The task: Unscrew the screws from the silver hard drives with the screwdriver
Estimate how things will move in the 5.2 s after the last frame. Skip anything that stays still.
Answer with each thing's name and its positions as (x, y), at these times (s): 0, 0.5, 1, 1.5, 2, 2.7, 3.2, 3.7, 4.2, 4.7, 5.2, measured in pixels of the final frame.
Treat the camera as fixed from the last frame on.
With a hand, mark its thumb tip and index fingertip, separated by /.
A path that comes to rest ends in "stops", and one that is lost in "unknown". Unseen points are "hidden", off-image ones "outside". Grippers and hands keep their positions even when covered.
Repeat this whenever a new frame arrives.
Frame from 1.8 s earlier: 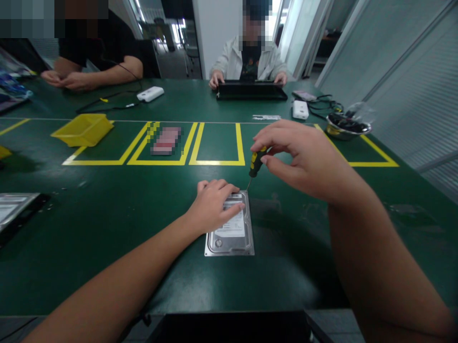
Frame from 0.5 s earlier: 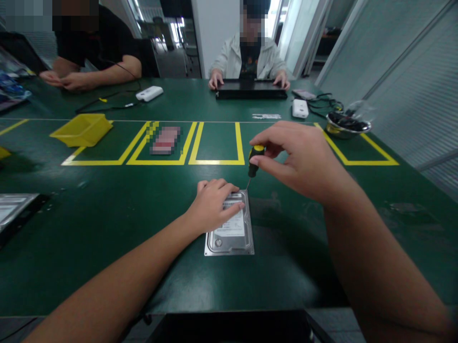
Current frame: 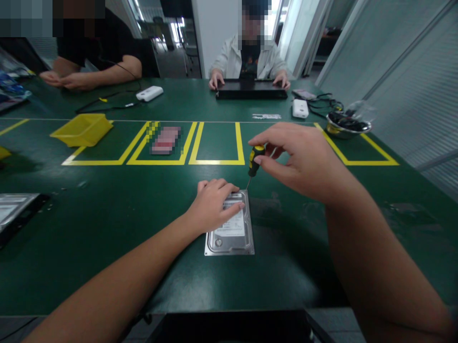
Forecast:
black and yellow screwdriver: (254, 163) (254, 163) (255, 162) (255, 162) (254, 164) (262, 163) (266, 163) (266, 162) (264, 164) stops
right hand: (261, 159)/(249, 151) (273, 158)/(249, 151) (267, 158)/(248, 151) (265, 159)/(248, 151) (263, 165)/(248, 155) (269, 162)/(257, 149) (273, 161)/(259, 149) (273, 160)/(261, 148) (270, 161)/(259, 149) stops

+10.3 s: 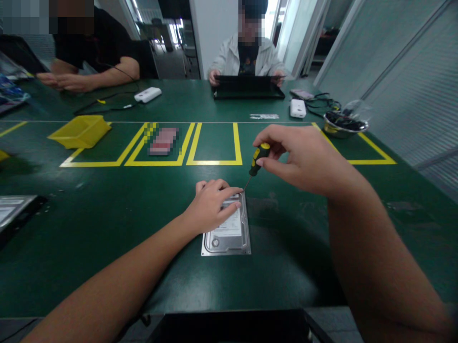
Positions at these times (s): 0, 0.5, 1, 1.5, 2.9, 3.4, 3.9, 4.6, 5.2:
right hand: (265, 161)/(255, 151) (264, 161)/(254, 151) (260, 159)/(252, 152) (257, 156)/(247, 150) (261, 157)/(246, 153) (264, 158)/(245, 156) (255, 158)/(246, 155) (241, 156)/(257, 153) (243, 157)/(242, 149)

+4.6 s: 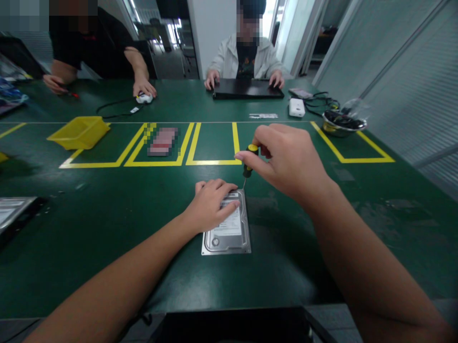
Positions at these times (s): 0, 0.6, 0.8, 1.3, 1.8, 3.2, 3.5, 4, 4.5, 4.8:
black and yellow screwdriver: (248, 167) (247, 166) (246, 166) (247, 165) (247, 165) (247, 164) (248, 164) (256, 156) (260, 155) (267, 162)
left hand: (238, 202)/(238, 189) (238, 201)/(238, 189) (238, 202)/(238, 190) (238, 202)/(237, 190) (238, 202)/(238, 190) (238, 202)/(238, 190) (238, 202)/(238, 190) (238, 202)/(236, 189) (239, 213)/(240, 206) (240, 270)/(244, 210)
right hand: (239, 155)/(256, 152) (242, 157)/(240, 148) (242, 157)/(241, 151) (247, 154)/(249, 149) (250, 155)/(249, 151) (251, 159)/(244, 149) (254, 160)/(245, 144) (257, 154)/(252, 144) (258, 159)/(254, 149) (265, 167)/(263, 159)

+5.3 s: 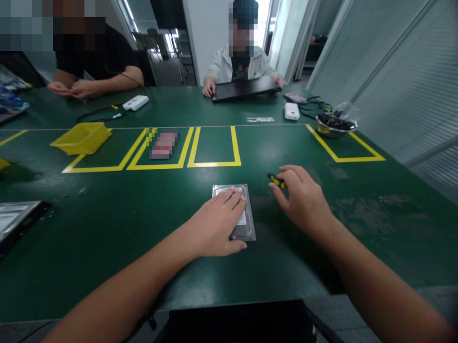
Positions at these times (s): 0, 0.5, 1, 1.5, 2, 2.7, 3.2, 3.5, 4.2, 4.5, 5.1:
silver hard drive: (233, 212) (235, 205) stops
left hand: (245, 247)/(248, 200) (246, 235)/(248, 192) stops
right hand: (274, 185)/(276, 181) (272, 188)/(271, 183) (273, 188)/(273, 182) (273, 189)/(273, 182) (271, 188)/(271, 179) (330, 190)/(333, 188) (377, 196)/(384, 198) (377, 196)/(380, 199) (378, 193)/(379, 197) (378, 193)/(378, 198) (381, 190)/(384, 197)

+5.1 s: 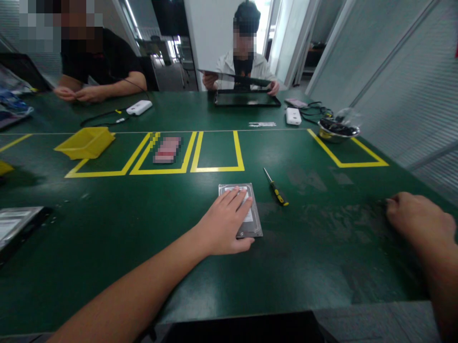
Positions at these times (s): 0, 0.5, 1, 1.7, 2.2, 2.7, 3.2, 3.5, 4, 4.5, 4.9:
left hand: (250, 241)/(253, 201) (250, 241)/(254, 201) (253, 238)/(259, 207) (251, 241)/(253, 213) (252, 243)/(253, 212) (252, 223)/(253, 204) (242, 206)/(246, 202) (240, 207)/(247, 203) (229, 201)/(231, 204) (228, 188)/(228, 190) (223, 187)/(225, 190)
right hand: (388, 197)/(391, 204) (353, 183)/(354, 190) (239, 214)/(238, 220) (240, 206)/(237, 207) (240, 208)/(238, 210) (247, 201)/(247, 206) (245, 200)/(247, 208) (246, 199)/(246, 209) (242, 213)/(235, 212) (235, 223)/(239, 227) (235, 223)/(239, 227)

